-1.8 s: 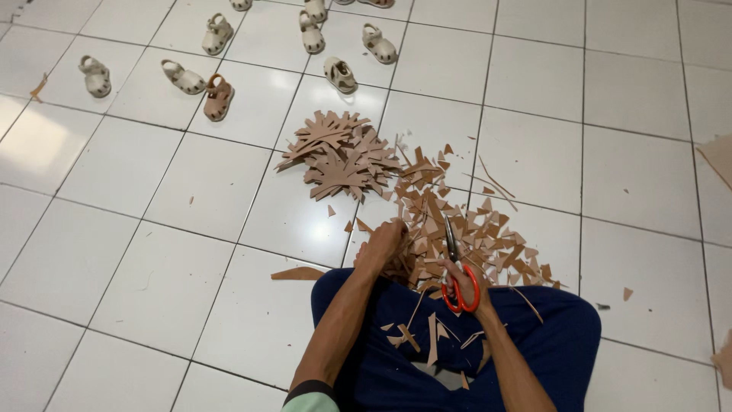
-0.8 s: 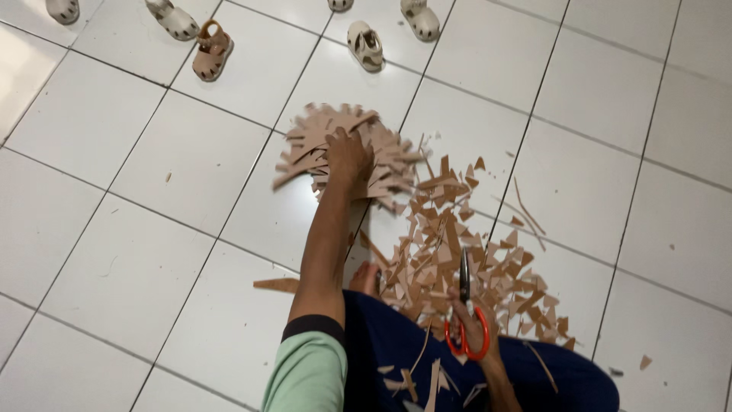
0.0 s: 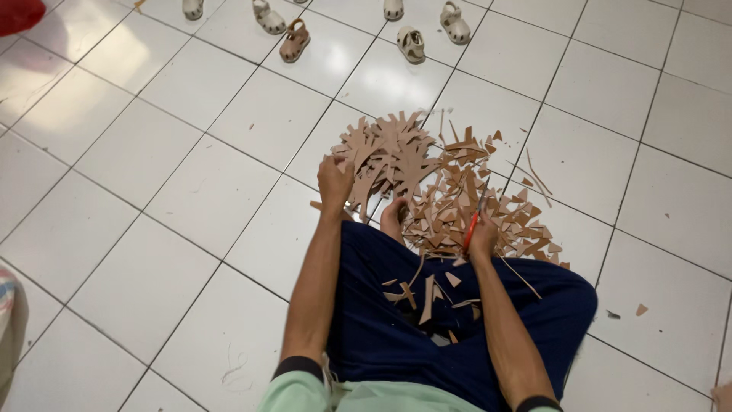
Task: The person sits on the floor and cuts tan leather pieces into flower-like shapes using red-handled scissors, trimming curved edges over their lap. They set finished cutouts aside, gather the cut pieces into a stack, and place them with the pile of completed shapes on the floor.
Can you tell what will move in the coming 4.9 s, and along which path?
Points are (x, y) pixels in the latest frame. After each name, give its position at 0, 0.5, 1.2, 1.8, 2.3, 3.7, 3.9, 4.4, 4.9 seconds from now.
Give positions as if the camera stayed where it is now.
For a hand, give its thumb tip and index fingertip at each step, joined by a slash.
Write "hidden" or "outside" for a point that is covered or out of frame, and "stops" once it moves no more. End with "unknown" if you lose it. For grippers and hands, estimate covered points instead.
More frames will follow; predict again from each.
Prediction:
pile of tan leather cutouts: (383, 158) (382, 158) (377, 153) (384, 179) (361, 182) (367, 180) stops
stack of tan leather cutouts: hidden hidden (424, 180) (430, 188) (406, 165) (446, 262) (428, 255) (422, 255) (475, 300)
left hand: (357, 148)/(346, 143) (374, 195)/(356, 153) (387, 168)/(357, 159) (391, 179)/(375, 151) (398, 181)/(389, 169) (409, 251)/(413, 247) (416, 259)/(417, 244) (406, 254)/(412, 243) (392, 247)/(399, 239)
right hand: (459, 198)/(469, 199) (440, 188)/(460, 180) (418, 178)/(421, 179) (411, 185)/(418, 184) (394, 158)/(410, 168) (469, 284)/(467, 278) (445, 279)/(455, 262) (427, 274)/(440, 253) (472, 311)/(476, 288)

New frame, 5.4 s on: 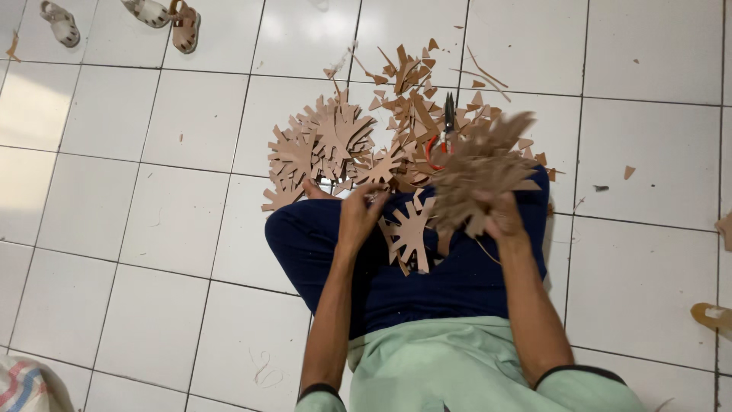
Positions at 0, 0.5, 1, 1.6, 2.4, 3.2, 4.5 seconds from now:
stack of tan leather cutouts: (480, 174) (461, 190) (418, 208) (414, 210) (418, 217) (447, 210) (442, 210)
left hand: (388, 193)/(385, 182) (389, 180)/(403, 178) (384, 196)/(402, 191) (380, 204)/(403, 199) (389, 203)/(407, 199) (406, 209)/(410, 207) (396, 183)/(398, 162)
right hand: (471, 187)/(468, 162) (470, 188)/(460, 169) (412, 223)/(431, 192) (415, 245)/(426, 220) (411, 244)/(420, 228) (446, 205)/(449, 196) (426, 213)/(451, 179)

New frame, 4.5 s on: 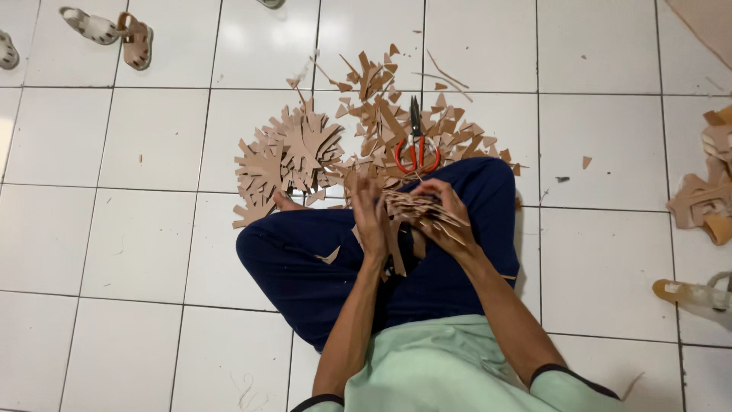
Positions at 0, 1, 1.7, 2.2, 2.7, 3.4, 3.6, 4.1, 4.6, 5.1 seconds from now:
stack of tan leather cutouts: (417, 212) (416, 211) (404, 207) (408, 210) (403, 205) (380, 183) (377, 187) (393, 179) (406, 181) (373, 186)
left hand: (370, 189)/(370, 168) (422, 235)/(370, 183) (389, 212)/(401, 214) (381, 213)/(405, 205) (381, 211)/(399, 200) (371, 197)/(374, 185) (354, 200)/(356, 185) (380, 191)/(386, 185) (377, 191)/(384, 187) (353, 192)/(358, 184)
right hand: (402, 216)/(424, 181) (403, 220)/(417, 206) (417, 233)/(436, 211) (430, 227)/(429, 214) (416, 221)/(425, 205) (391, 194)/(398, 183) (391, 192)/(394, 192) (409, 173)/(405, 176) (428, 163)/(420, 157) (481, 164)/(471, 172)

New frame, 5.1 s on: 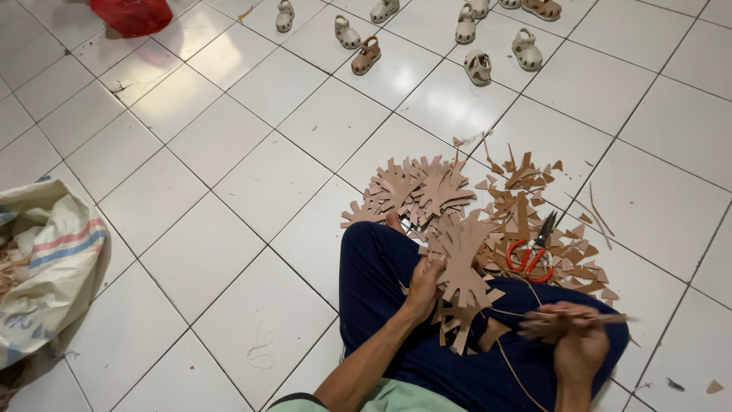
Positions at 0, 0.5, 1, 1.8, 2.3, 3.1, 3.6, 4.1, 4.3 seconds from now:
stack of tan leather cutouts: (463, 261) (468, 261) (456, 247) (464, 258) (464, 242) (460, 226) (473, 251) (458, 258) (459, 258)
left hand: (443, 253)/(450, 250) (423, 244)/(430, 241) (434, 259)/(439, 253) (436, 254)/(440, 251) (438, 247)/(438, 249) (446, 235)/(445, 237) (429, 249)/(427, 241) (422, 261)/(421, 255) (425, 262)/(424, 252)
right hand: (581, 312)/(565, 312) (514, 293)/(510, 283) (453, 274)/(467, 262) (486, 267)/(482, 253) (476, 251)/(481, 246) (466, 246)/(474, 237) (527, 263)/(529, 259) (495, 258)/(497, 255) (489, 261)/(491, 255)

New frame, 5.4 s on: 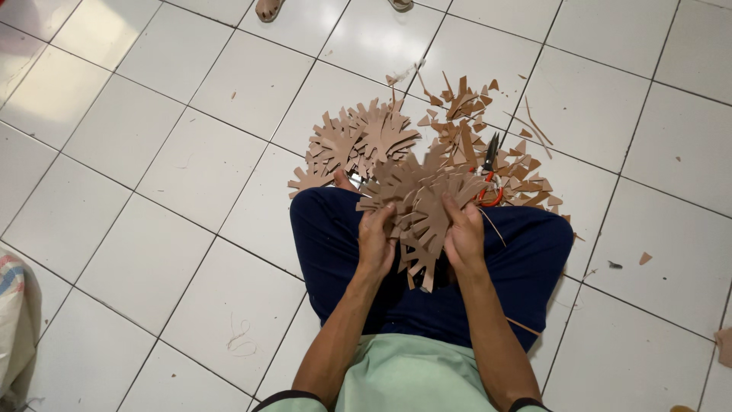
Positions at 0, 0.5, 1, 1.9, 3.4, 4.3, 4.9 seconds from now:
stack of tan leather cutouts: (421, 200) (422, 204) (422, 209) (417, 208) (441, 229) (445, 230) (447, 232)
left hand: (388, 207)/(392, 202) (394, 208)/(396, 205) (390, 203)/(390, 199) (391, 206)/(389, 200) (431, 244)/(427, 213) (426, 247)/(423, 220) (419, 239)/(424, 221)
right hand: (448, 196)/(446, 185) (442, 194)/(439, 191) (439, 200)/(428, 201) (444, 202)/(430, 199) (442, 217)/(445, 209) (457, 259)/(469, 237) (470, 259)/(477, 237)

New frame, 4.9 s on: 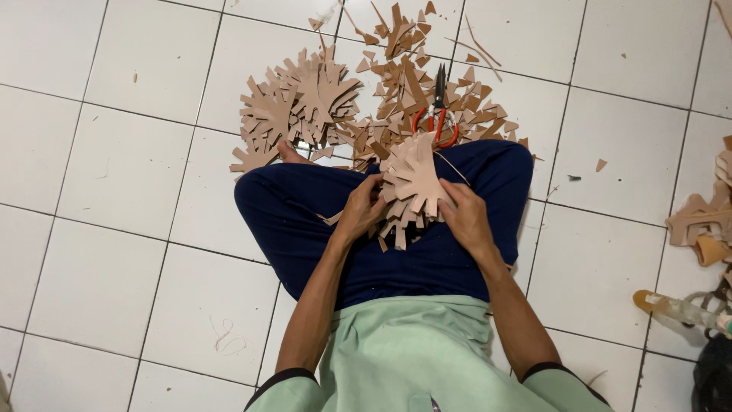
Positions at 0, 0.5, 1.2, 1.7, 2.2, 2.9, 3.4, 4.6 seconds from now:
thin tan leather strip: (508, 265) (508, 265) (508, 265) (508, 265) (508, 265) (508, 265) (520, 180) (561, 162)
right hand: (440, 201)/(443, 178) (440, 199)/(444, 178) (429, 207)/(435, 184) (446, 192)/(456, 168) (435, 197)/(441, 175) (436, 215)/(441, 188) (521, 207)/(541, 189) (450, 198)/(450, 177)

